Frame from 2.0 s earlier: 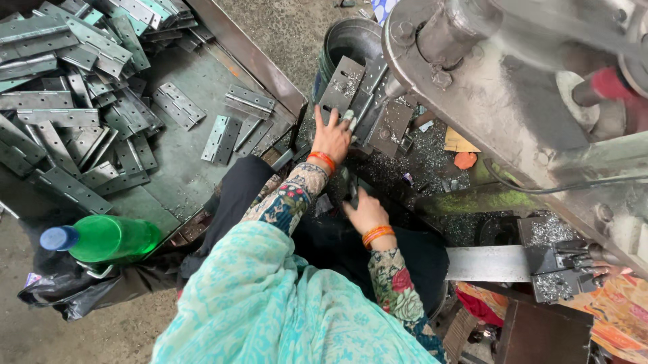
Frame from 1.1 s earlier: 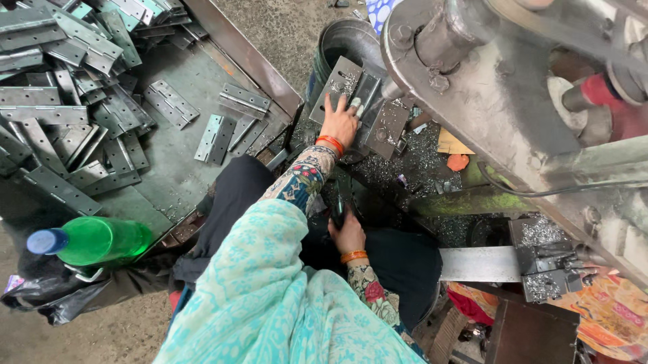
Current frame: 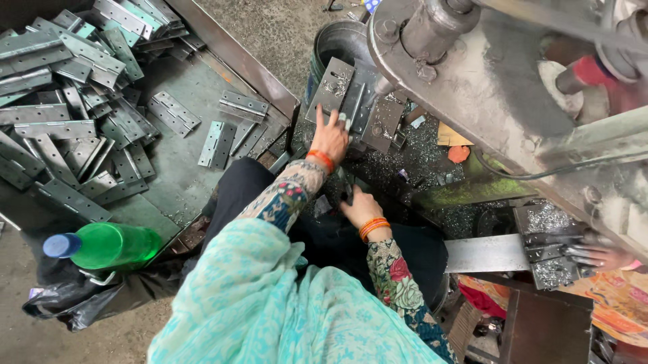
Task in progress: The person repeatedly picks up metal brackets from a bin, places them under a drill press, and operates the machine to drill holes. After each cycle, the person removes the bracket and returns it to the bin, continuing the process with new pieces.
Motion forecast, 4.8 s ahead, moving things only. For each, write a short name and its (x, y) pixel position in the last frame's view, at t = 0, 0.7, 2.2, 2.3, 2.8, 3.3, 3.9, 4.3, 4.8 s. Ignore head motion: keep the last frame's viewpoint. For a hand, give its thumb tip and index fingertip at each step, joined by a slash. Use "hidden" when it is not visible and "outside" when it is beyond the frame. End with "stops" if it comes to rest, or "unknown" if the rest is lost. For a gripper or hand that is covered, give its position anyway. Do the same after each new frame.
steel hinge with holes: (357, 107) (356, 126) (356, 113) (358, 105) (362, 97) (364, 84) (368, 79) stops
steel hinge with holes: (217, 145) (217, 145) (217, 145) (217, 145) (217, 145) (217, 145) (217, 145) (223, 138) (249, 115)
bent metal drill press lever: (343, 184) (348, 177) (344, 189) (346, 179) (348, 183) (345, 188) (335, 170) stops
left hand: (347, 139)/(340, 132) (346, 139)/(346, 131) (344, 138)/(343, 132) (344, 128)/(343, 123) (353, 121)/(353, 112) (351, 108)/(351, 104) (271, 115)/(270, 105) (229, 157)/(202, 135) (251, 127)/(236, 108)

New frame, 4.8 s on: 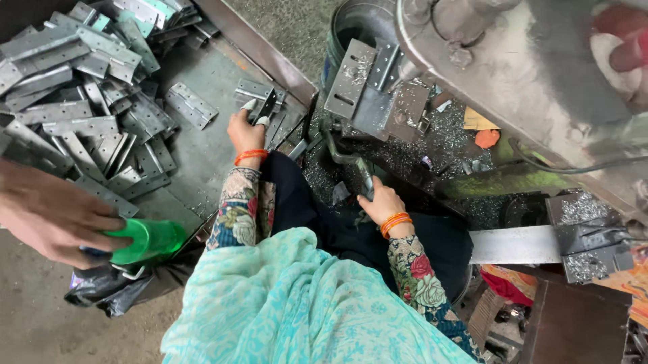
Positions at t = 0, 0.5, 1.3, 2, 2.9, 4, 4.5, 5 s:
steel hinge with holes: (263, 108) (370, 105) (374, 107) (376, 93) (380, 83) (382, 79) (384, 65) (372, 110)
bent metal drill press lever: (355, 163) (369, 174) (369, 174) (364, 185) (358, 184) (367, 174) (353, 190) (364, 172)
left hand: (266, 119)/(250, 101) (368, 150)/(368, 127) (367, 143)/(373, 122) (362, 129)/(370, 123) (364, 117)/(364, 110) (372, 110)/(371, 96) (369, 100)/(369, 91) (355, 144)/(350, 135)
right hand: (359, 197)/(375, 176) (361, 197)/(376, 177) (362, 192)/(376, 173) (354, 206)/(373, 183) (348, 209)/(364, 194) (363, 194)/(375, 177) (349, 209)/(364, 194) (358, 190)/(371, 181)

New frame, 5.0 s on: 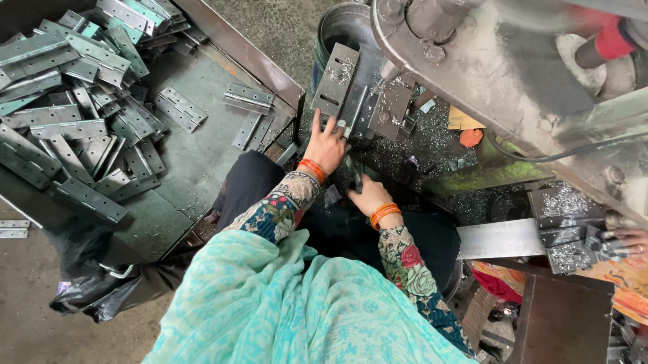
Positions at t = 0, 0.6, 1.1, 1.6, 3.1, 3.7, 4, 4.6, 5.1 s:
steel hinge with holes: (357, 112) (354, 123) (373, 119) (357, 113) (358, 101) (362, 86) stops
bent metal drill press lever: (352, 173) (351, 172) (355, 190) (353, 175) (351, 185) stops
left hand: (343, 147)/(339, 139) (339, 137)/(342, 128) (345, 118)/(342, 108) (350, 145)/(342, 135) (347, 138)/(345, 130) (351, 122)/(350, 114) (352, 122)/(353, 114) (351, 123)/(346, 118) (358, 115)/(355, 108)
right hand: (347, 191)/(360, 182) (350, 185)/(360, 173) (394, 134)/(402, 124) (353, 162)/(361, 139) (345, 204)/(358, 185) (348, 199)/(361, 182) (348, 205)/(362, 186) (348, 200)/(363, 182) (346, 203)/(358, 185)

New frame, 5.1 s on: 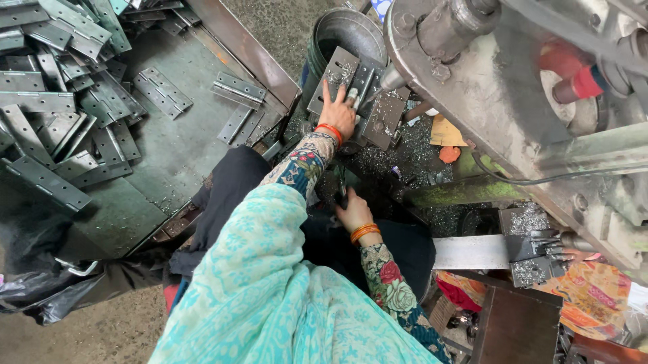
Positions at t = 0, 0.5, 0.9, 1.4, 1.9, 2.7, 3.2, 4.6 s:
steel hinge with holes: (363, 89) (367, 88) (364, 87) (366, 84) (374, 71) stops
steel hinge with holes: (240, 126) (240, 126) (240, 126) (240, 126) (249, 122) (212, 134) (337, 104) (357, 105)
bent metal drill press lever: (340, 184) (342, 184) (338, 187) (331, 199) (337, 160) (341, 160) (344, 162) (341, 183)
left hand: (354, 117)/(350, 109) (346, 118)/(350, 109) (352, 122)/(349, 112) (351, 113)/(352, 104) (241, 119)/(234, 107) (201, 138)/(179, 113) (315, 108)/(310, 77) (343, 127)/(340, 116)
right hand: (335, 203)/(347, 186) (335, 205)/(349, 186) (331, 206)/(347, 185) (325, 214)/(341, 197) (343, 190)/(354, 174) (343, 193)/(357, 175) (342, 190)/(356, 175) (336, 201)/(350, 183)

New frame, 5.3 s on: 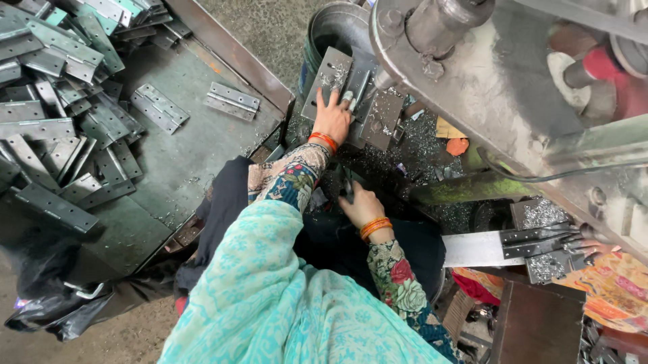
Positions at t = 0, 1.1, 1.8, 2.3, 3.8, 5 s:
steel hinge with holes: (359, 93) (366, 78) (352, 124) (371, 136) (356, 108) (364, 86)
bent metal drill press lever: (344, 180) (340, 192) (349, 179) (355, 194) (342, 195) (341, 192)
left hand: (346, 117)/(348, 107) (355, 106)/(352, 97) (336, 148)/(336, 139) (357, 126)/(357, 120) (342, 131)/(341, 124) (351, 114)/(351, 109)
right hand: (342, 202)/(354, 187) (335, 210)/(350, 192) (342, 195)/(354, 180) (389, 142)/(392, 136) (335, 210)/(352, 188) (333, 208)/(347, 190)

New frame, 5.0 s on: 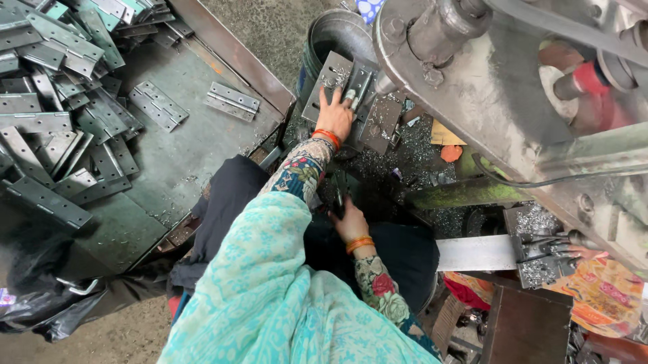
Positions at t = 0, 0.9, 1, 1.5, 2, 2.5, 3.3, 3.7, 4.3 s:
steel hinge with holes: (360, 89) (362, 72) stops
steel hinge with holes: (232, 101) (232, 101) (232, 101) (237, 99) (247, 142) (230, 144) (352, 116) (354, 114) (354, 104)
bent metal drill press lever: (337, 194) (336, 193) (339, 191) (330, 163) (333, 161) (335, 165) (349, 176) (350, 175) (333, 199)
left hand: (348, 116)/(347, 112) (349, 106)/(347, 98) (342, 103)/(340, 93) (237, 115)/(238, 106) (241, 151)/(232, 142) (221, 137)/(210, 117) (340, 140)/(338, 131) (337, 135)/(339, 126) (347, 133)/(343, 120)
right hand: (329, 210)/(343, 192) (330, 213)/(345, 198) (333, 207)/(348, 187) (344, 195)/(354, 175) (346, 193)/(356, 175) (343, 196)/(354, 177) (341, 194)/(352, 173) (342, 192)/(351, 174) (326, 220)/(345, 200)

